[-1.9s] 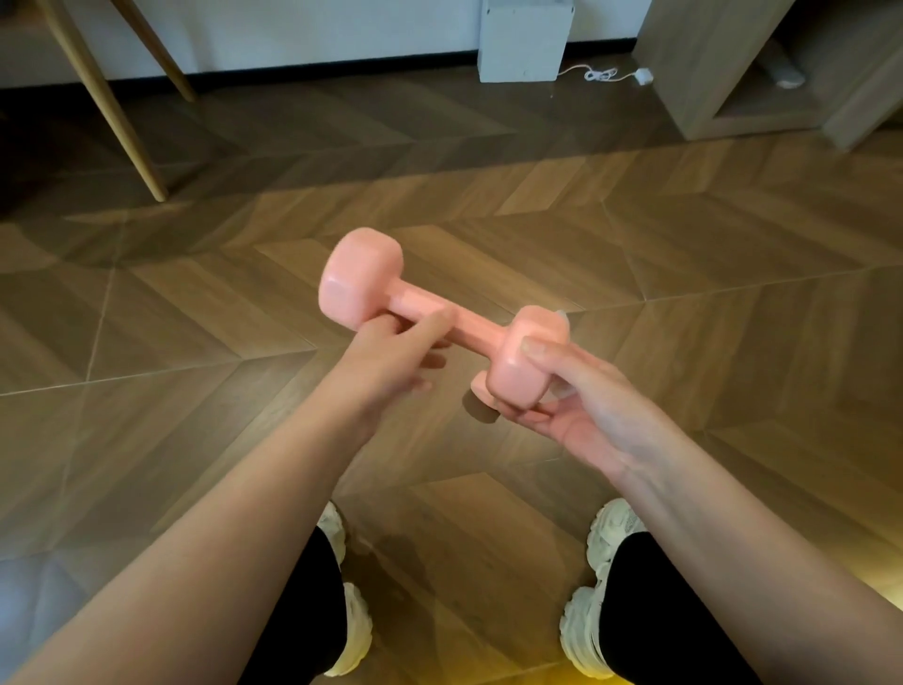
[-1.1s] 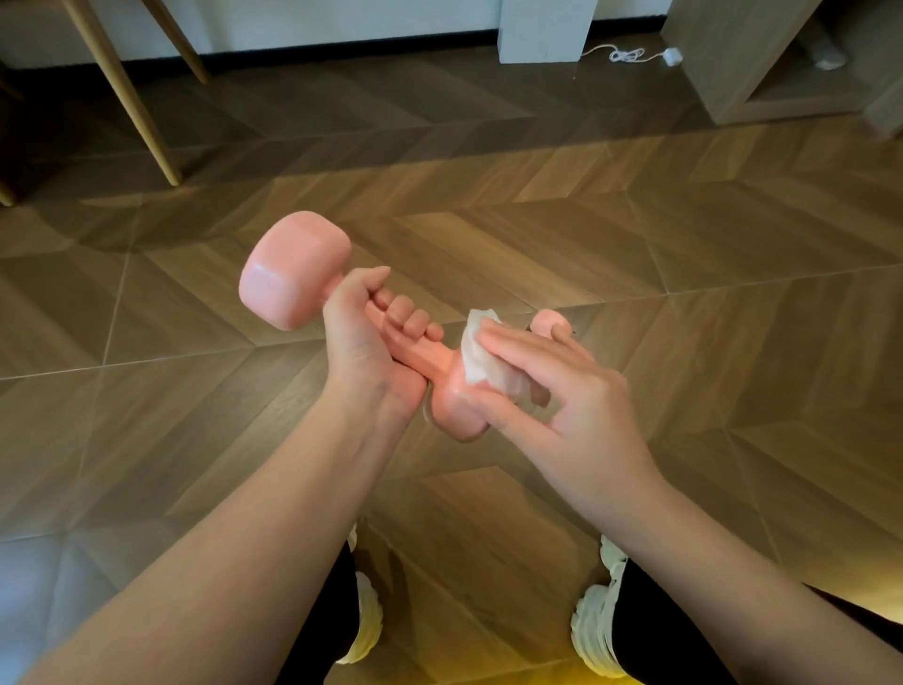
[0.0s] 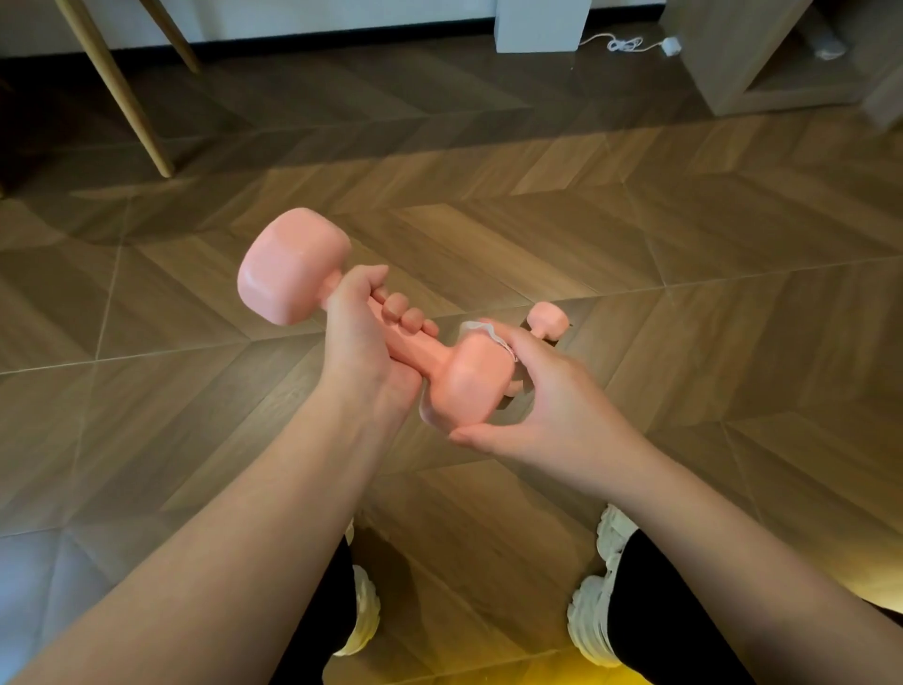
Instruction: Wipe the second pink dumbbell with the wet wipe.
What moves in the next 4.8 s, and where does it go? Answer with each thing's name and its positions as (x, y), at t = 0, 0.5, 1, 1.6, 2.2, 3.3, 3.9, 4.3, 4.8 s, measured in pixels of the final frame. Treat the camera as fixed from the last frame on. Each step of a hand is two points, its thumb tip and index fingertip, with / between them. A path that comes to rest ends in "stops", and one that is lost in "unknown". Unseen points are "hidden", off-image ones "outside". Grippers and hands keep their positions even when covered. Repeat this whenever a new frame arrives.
pink dumbbell: (387, 328) (383, 324) (384, 332) (397, 307) (381, 300) (367, 301) (370, 310) (396, 297) (372, 303)
white wet wipe: (483, 331) (500, 328) (478, 342) (497, 321) (499, 316) (492, 317) (456, 350) (508, 299) (495, 313)
left hand: (393, 270)/(376, 297) (386, 269)/(368, 293) (386, 261)/(375, 294) (399, 230)/(395, 269) (386, 230)/(361, 270) (369, 233)/(349, 271) (367, 239)/(350, 276) (387, 233)/(385, 264) (358, 219)/(345, 267)
right hand: (445, 436)/(460, 318) (449, 422)/(484, 304) (438, 439)/(469, 313) (469, 409)/(469, 343) (443, 422)/(469, 315) (448, 407)/(466, 300) (454, 386)/(451, 316) (443, 411)/(473, 295) (458, 394)/(468, 305)

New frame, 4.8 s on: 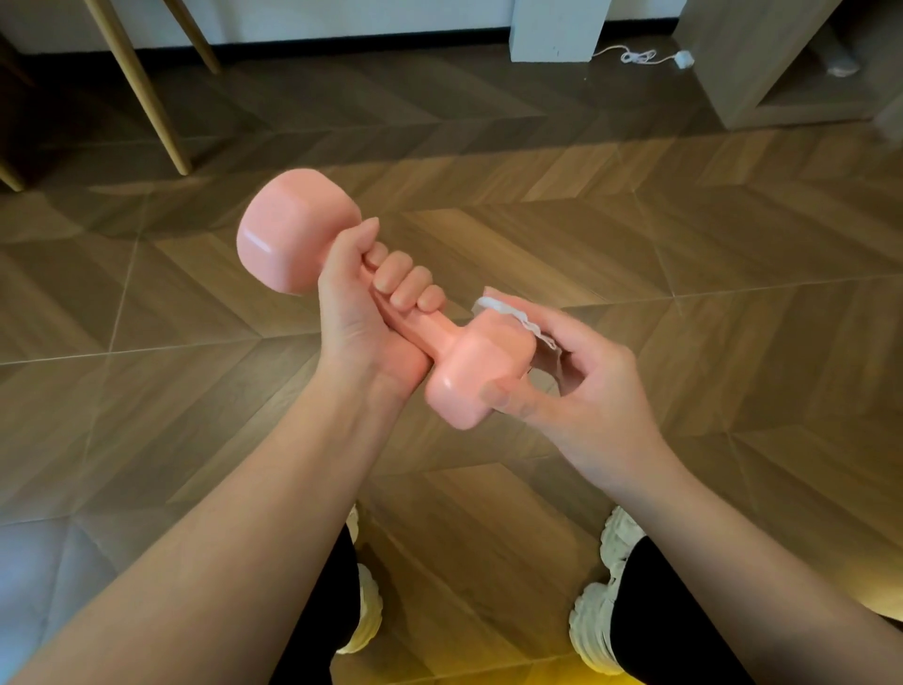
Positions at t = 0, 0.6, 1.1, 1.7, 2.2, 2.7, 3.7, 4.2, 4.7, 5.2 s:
white wet wipe: (516, 316) (500, 305) (509, 334) (500, 320) (490, 338) (486, 334) (518, 313) (508, 305) (509, 309) (488, 343)
left hand: (385, 221)/(372, 268) (388, 225)/(368, 268) (384, 221)/(368, 263) (387, 227)/(371, 266) (384, 233)/(368, 269) (374, 240)/(363, 276) (378, 230)/(361, 273) (380, 227)/(363, 271) (378, 233)/(360, 273) (382, 234)/(365, 273)
right hand: (480, 394)/(489, 309) (486, 395)/(475, 325) (478, 387)/(493, 302) (491, 367)/(492, 291) (460, 405)/(482, 302) (462, 399)/(482, 301) (487, 377)/(485, 311) (489, 379)/(475, 337) (488, 377)/(479, 316) (489, 369)/(488, 308)

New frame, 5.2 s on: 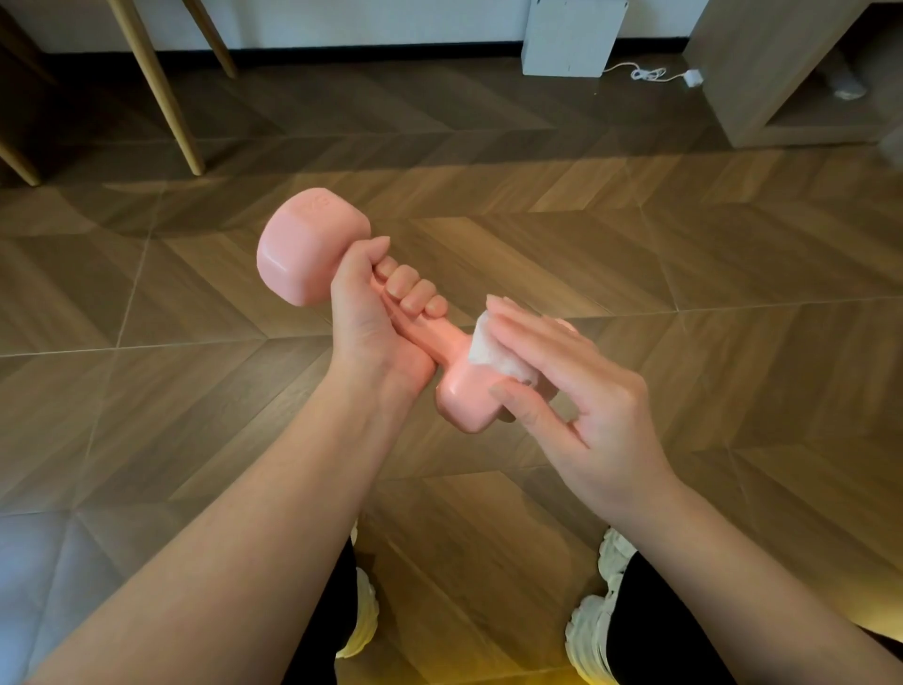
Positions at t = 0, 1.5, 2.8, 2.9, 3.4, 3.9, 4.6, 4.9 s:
pink dumbbell: (404, 316) (404, 313) (400, 309) (404, 308) (425, 318) (445, 325) stops
white wet wipe: (498, 352) (509, 336) (506, 350) (510, 327) (509, 389) (510, 401) (497, 391) (511, 398)
left hand: (397, 242)/(380, 280) (404, 242)/(382, 274) (392, 224)/(380, 266) (395, 229)/(384, 268) (453, 250)/(434, 276) (478, 259)/(455, 288) (496, 272)/(458, 300) (488, 271)/(446, 301)
right hand: (498, 378)/(498, 318) (467, 417)/(494, 309) (473, 403)/(491, 306) (467, 415)/(485, 307) (472, 460)/(472, 365) (477, 465)/(493, 388) (477, 453)/(472, 396) (473, 456)/(473, 393)

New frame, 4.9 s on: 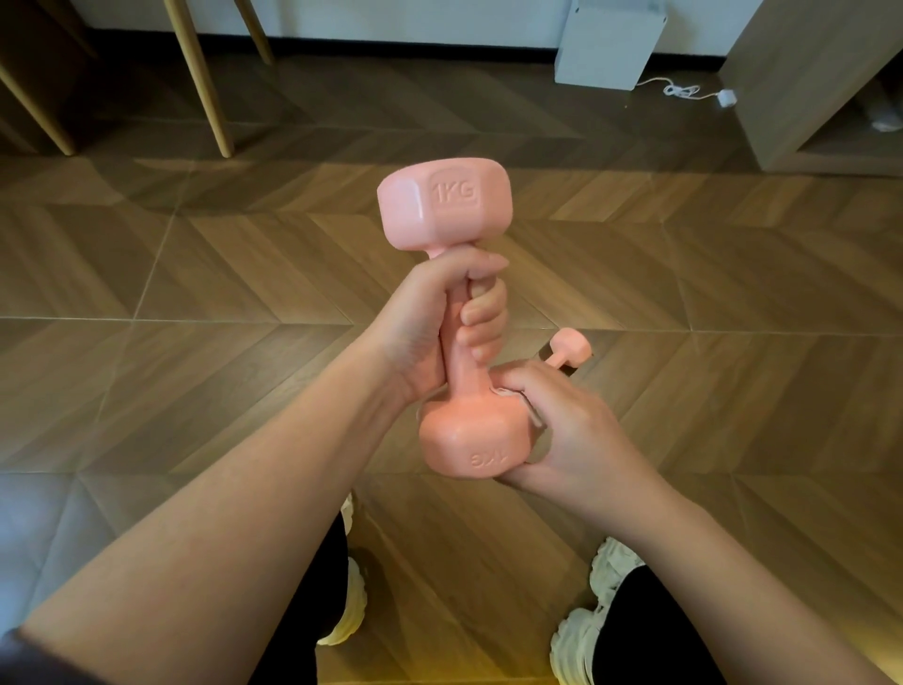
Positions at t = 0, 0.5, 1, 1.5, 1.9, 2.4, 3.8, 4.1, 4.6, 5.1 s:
pink dumbbell: (461, 325) (460, 332) (446, 337) (455, 335) (459, 336) (471, 335) (463, 323) (456, 344) (443, 319) (457, 325)
white wet wipe: (519, 400) (501, 407) (499, 409) (501, 400) (492, 388) (500, 416) (516, 401) (500, 426) (514, 399) (518, 404)
left hand: (507, 271)/(464, 297) (510, 293)/(492, 295) (488, 275)/(460, 292) (495, 279)/(469, 294) (502, 275)/(468, 293) (504, 292)/(496, 289) (501, 272)/(485, 292) (501, 287)/(476, 310) (474, 261)/(452, 281) (486, 275)/(466, 294)
right hand: (477, 455)/(482, 392) (477, 453)/(490, 391) (454, 464)/(476, 393) (460, 466)/(467, 395) (458, 466)/(468, 406) (487, 450)/(502, 397) (479, 456)/(497, 384) (473, 458)/(487, 403) (481, 413)/(503, 376) (471, 447)/(494, 388)

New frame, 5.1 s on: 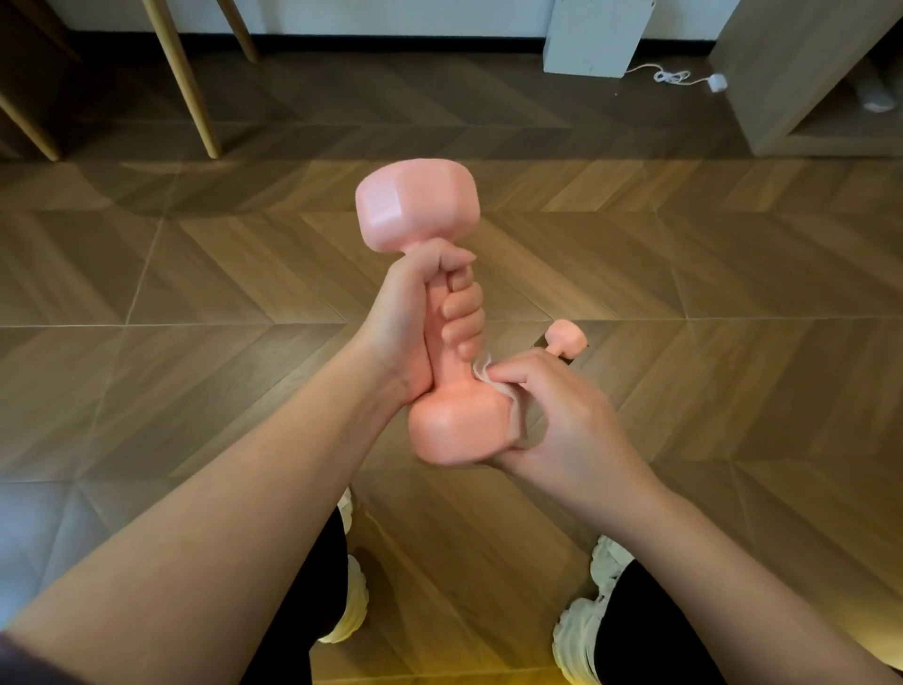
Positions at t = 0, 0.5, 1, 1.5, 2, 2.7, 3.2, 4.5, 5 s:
pink dumbbell: (443, 319) (461, 319) (447, 321) (440, 336) (453, 341) (482, 376) (473, 366) (609, 283) (633, 308)
white wet wipe: (506, 397) (513, 409) (500, 406) (504, 395) (540, 381) (463, 411) (521, 398) (587, 320) (668, 300)
left hand: (471, 268)/(450, 288) (501, 274)/(491, 288) (485, 264)/(476, 282) (478, 267)/(448, 289) (493, 287)/(467, 301) (533, 326)/(512, 334) (521, 317)/(494, 324) (560, 320)/(573, 355) (583, 363)/(553, 337)
right hand: (461, 442)/(482, 381) (470, 452)/(477, 389) (463, 448)/(479, 387) (452, 471)/(461, 391) (538, 380)/(526, 363) (474, 415)/(466, 383) (519, 408)/(503, 398) (568, 312)/(565, 299) (684, 257)/(659, 252)

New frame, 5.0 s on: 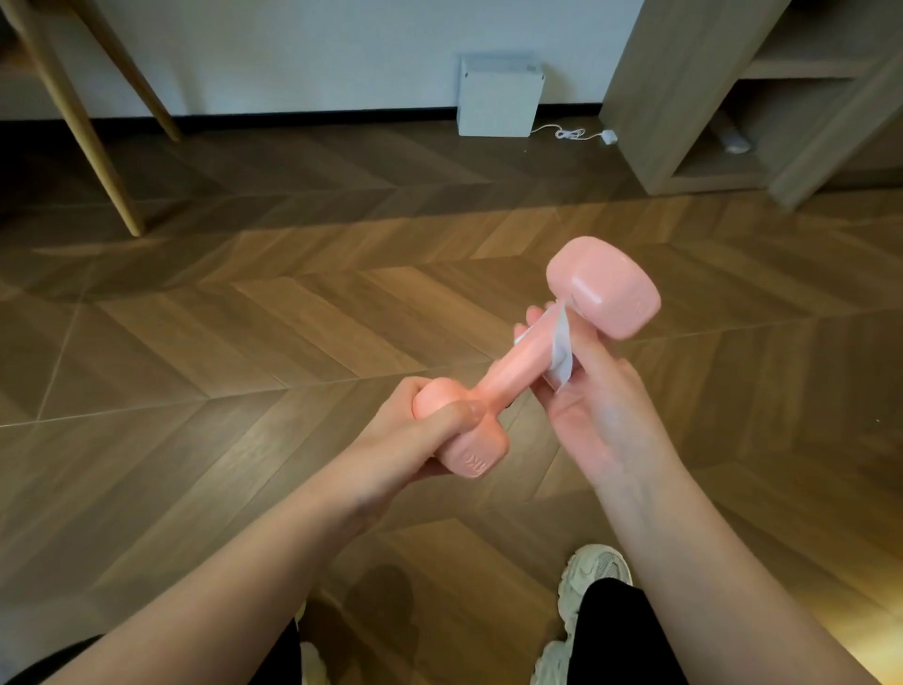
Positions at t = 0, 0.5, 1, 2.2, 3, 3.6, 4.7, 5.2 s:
pink dumbbell: (528, 359) (541, 355) (543, 353) (550, 351) (547, 347) (532, 324) (533, 324) (562, 321)
white wet wipe: (557, 347) (571, 355) (575, 353) (583, 352) (579, 349) (497, 343) (482, 342) (512, 322)
left hand: (482, 418)/(467, 390) (509, 422)/(454, 354) (500, 402)/(462, 367) (449, 338)/(523, 404) (455, 348)/(515, 407) (434, 333)/(505, 379) (421, 331)/(507, 418) (442, 325)/(496, 343)
right hand: (562, 310)/(545, 305) (582, 315)/(568, 306) (585, 308)/(563, 295) (589, 310)/(567, 282) (586, 306)/(566, 275) (477, 362)/(473, 331) (477, 374)/(469, 341) (504, 359)/(505, 333)

